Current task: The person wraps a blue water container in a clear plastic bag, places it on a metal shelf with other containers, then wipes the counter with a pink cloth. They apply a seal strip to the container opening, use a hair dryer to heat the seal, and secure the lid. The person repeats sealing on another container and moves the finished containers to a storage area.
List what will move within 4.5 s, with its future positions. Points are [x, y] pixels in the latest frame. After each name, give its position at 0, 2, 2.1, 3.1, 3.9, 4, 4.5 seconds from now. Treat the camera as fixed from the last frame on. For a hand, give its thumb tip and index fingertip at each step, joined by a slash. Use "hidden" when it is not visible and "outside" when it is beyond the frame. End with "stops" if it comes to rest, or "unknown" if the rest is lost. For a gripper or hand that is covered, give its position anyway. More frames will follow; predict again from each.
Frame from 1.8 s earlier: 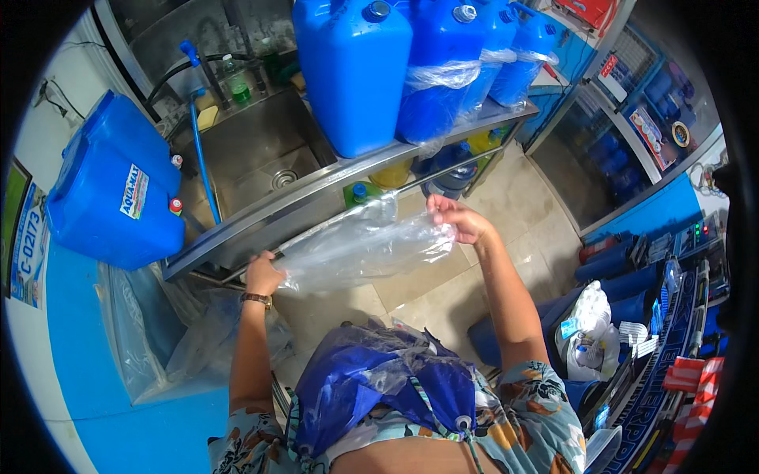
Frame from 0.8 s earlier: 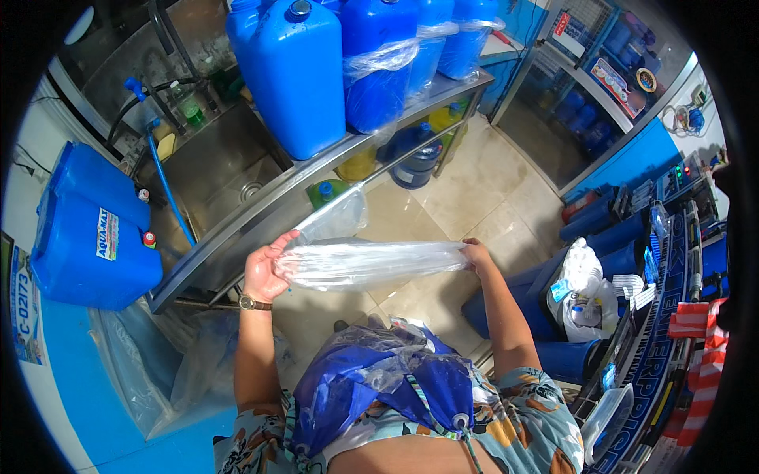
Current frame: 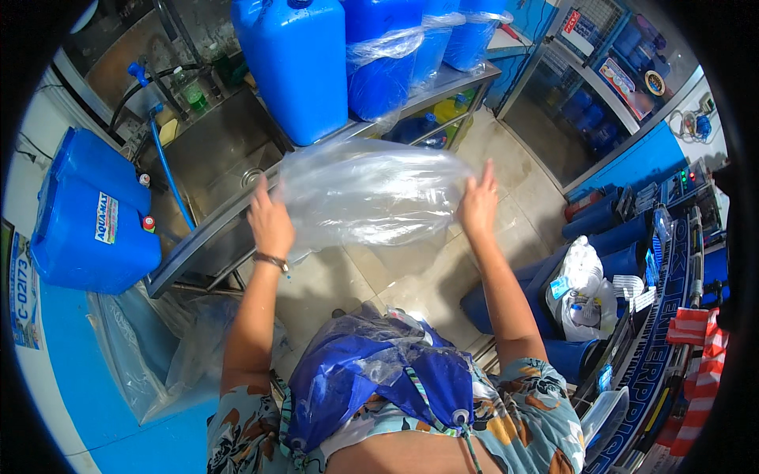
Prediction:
clear plastic bag: [372, 196] [355, 249] [354, 249] [352, 255] [278, 207] [276, 207] [223, 211]
blue water container with torn label: [296, 69] [296, 69] [296, 69] [296, 69] [296, 69] [294, 55] [379, 96]
left hand: [281, 217]/[283, 211] [253, 244]/[259, 238] [255, 245]/[262, 239] [268, 275]/[273, 259] [206, 264]/[199, 234] [210, 250]/[205, 219] [174, 199]/[174, 157]
right hand: [465, 194]/[466, 181] [443, 243]/[438, 229] [444, 240]/[441, 229] [438, 240]/[434, 224] [277, 5]/outside [272, 0]/outside [421, 135]/[431, 112]

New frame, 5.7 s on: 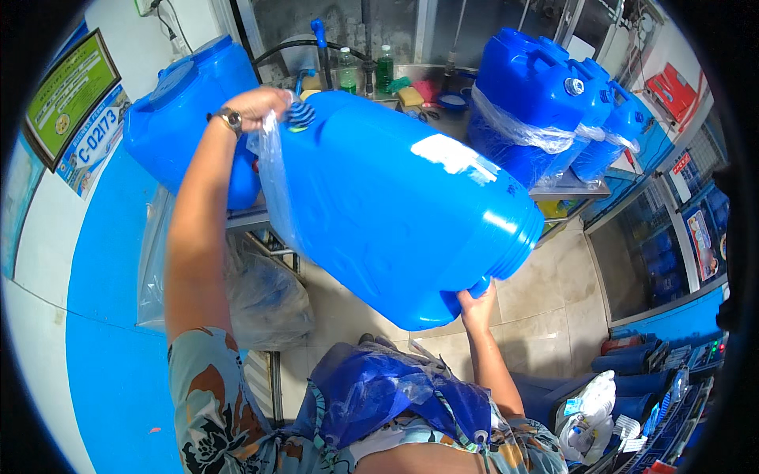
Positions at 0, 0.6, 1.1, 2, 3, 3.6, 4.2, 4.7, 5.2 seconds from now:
clear plastic bag: [273, 178] [315, 156] [420, 116] [423, 142] [430, 177] [486, 177] stops
blue water container with torn label: [397, 207] [436, 201] [464, 196] [442, 169] [477, 211] [497, 122] [516, 102] stops
left hand: [284, 118]/[292, 107] [354, 90]/[381, 68] [384, 218]/[416, 198] [303, 200]/[325, 174] [421, 271]/[430, 255] [479, 193]/[508, 198] [511, 249]/[517, 255] [587, 165]/[590, 142] [616, 161]/[619, 159]
right hand: [459, 287]/[462, 280] [489, 290]/[491, 287] [508, 294]/[514, 283] [496, 285]/[487, 270] [543, 293]/[536, 277] [498, 81]/[499, 60] [525, 214]/[517, 190] [628, 168]/[636, 148] [620, 211]/[611, 196]

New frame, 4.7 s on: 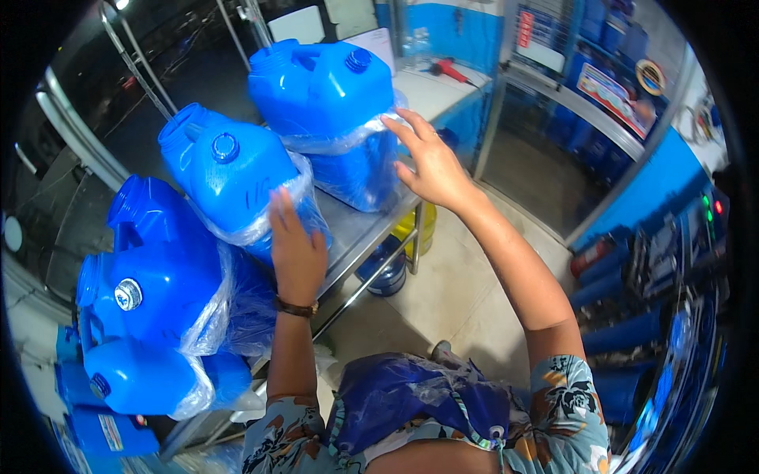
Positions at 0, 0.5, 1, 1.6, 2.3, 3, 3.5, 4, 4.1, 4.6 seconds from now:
blue water container with blue cap: [330, 113] [330, 113] [330, 113] [318, 105] [303, 137] [303, 137] [303, 137] [319, 130] stops
clear plastic bag: [350, 160] [350, 160] [350, 160] [350, 160] [370, 191] [365, 197] [375, 187] [369, 196] stops
left hand: [319, 242]/[297, 206] [348, 204]/[353, 191] [202, 156]/[169, 165] [171, 211]/[154, 212] [420, 190]/[404, 175] [425, 190]/[402, 182] [409, 193]/[383, 177] [380, 252]/[351, 235] [344, 237]/[313, 215] [322, 260]/[296, 243]
right hand: [401, 166]/[386, 121] [434, 240]/[405, 229] [387, 96]/[361, 49] [359, 107]/[333, 55] [275, 124]/[269, 124] [261, 122]/[257, 122] [357, 59]/[347, 48] [343, 68]/[323, 58] stops

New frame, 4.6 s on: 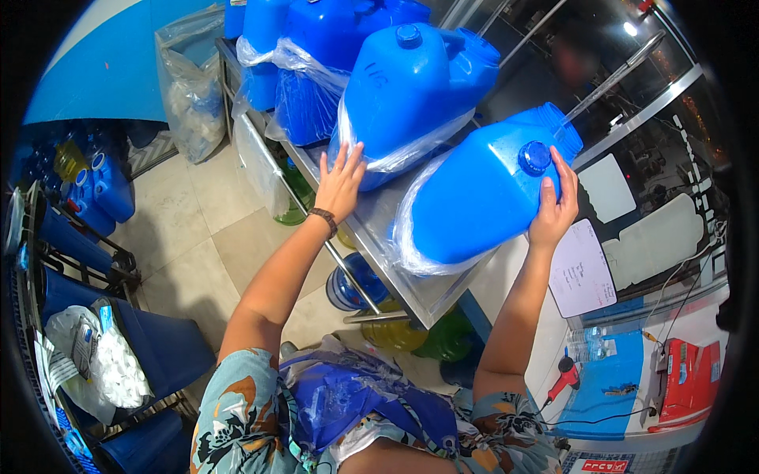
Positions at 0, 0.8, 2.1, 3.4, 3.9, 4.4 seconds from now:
left hand: [346, 181]/[365, 154] [237, 421]/[234, 422] [248, 386]/[246, 386] [229, 332]/[231, 322] [365, 335]/[391, 316] [351, 429]/[382, 417]

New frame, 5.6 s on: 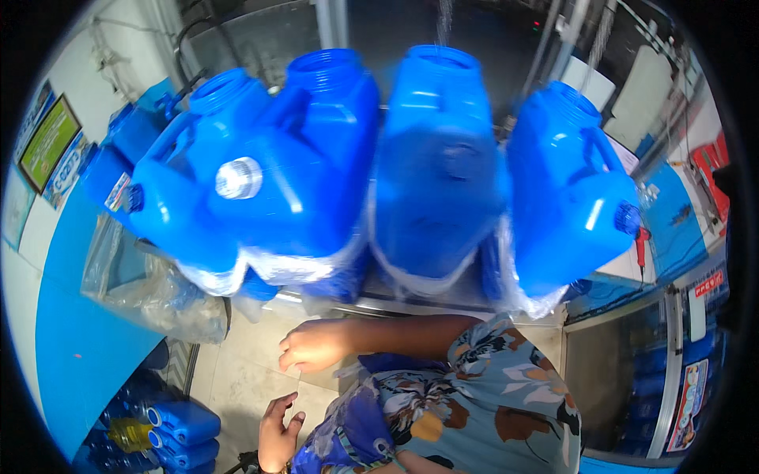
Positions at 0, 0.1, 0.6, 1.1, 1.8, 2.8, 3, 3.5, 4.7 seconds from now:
pink cloth: hidden hidden hidden [209, 147] [272, 127] [198, 124] [176, 157] [171, 155] [163, 155]
blue plastic faucet handle: hidden hidden [170, 97] [170, 97] [170, 97] [204, 91] [211, 84] [217, 79] [217, 79]
left hand: [301, 416]/[293, 396] [279, 406]/[273, 386] [167, 383]/[165, 370] [151, 338]/[154, 327] [155, 240]/[162, 230] [187, 91]/[183, 95] [190, 88]/[186, 84] [205, 170]/[205, 161] [202, 130]/[205, 131]
right hand: [304, 368]/[288, 369] [289, 362]/[276, 361] [181, 332]/[174, 328] [164, 267]/[160, 259] [292, 132]/[303, 124] [237, 120]/[242, 122] [230, 144]/[229, 145] [230, 149]/[230, 150] [222, 161]/[226, 165]

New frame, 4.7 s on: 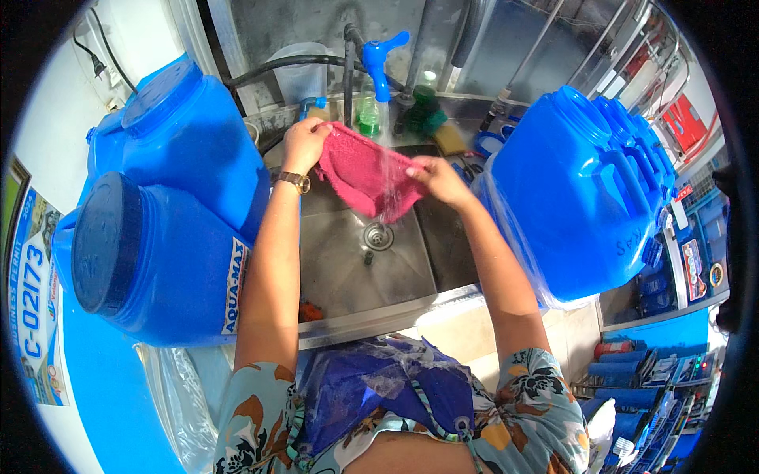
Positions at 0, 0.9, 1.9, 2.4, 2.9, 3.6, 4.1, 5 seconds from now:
pink cloth: [370, 174] [383, 183] [378, 185] [400, 195] [400, 253] [418, 214] [393, 269] [494, 326]
left hand: [330, 127]/[327, 129] [373, 178]/[370, 168] [378, 170]/[388, 170] [387, 182]/[418, 180] [409, 243]/[405, 252] [402, 213]/[438, 222] [399, 267]/[394, 272] [429, 305]/[423, 288]
right hand: [404, 171]/[403, 177] [411, 172]/[423, 158] [404, 72]/[413, 39] [416, 177]/[399, 169] [383, 222]/[374, 208] [431, 165]/[403, 138] [378, 231]/[367, 217] [433, 301]/[452, 276]

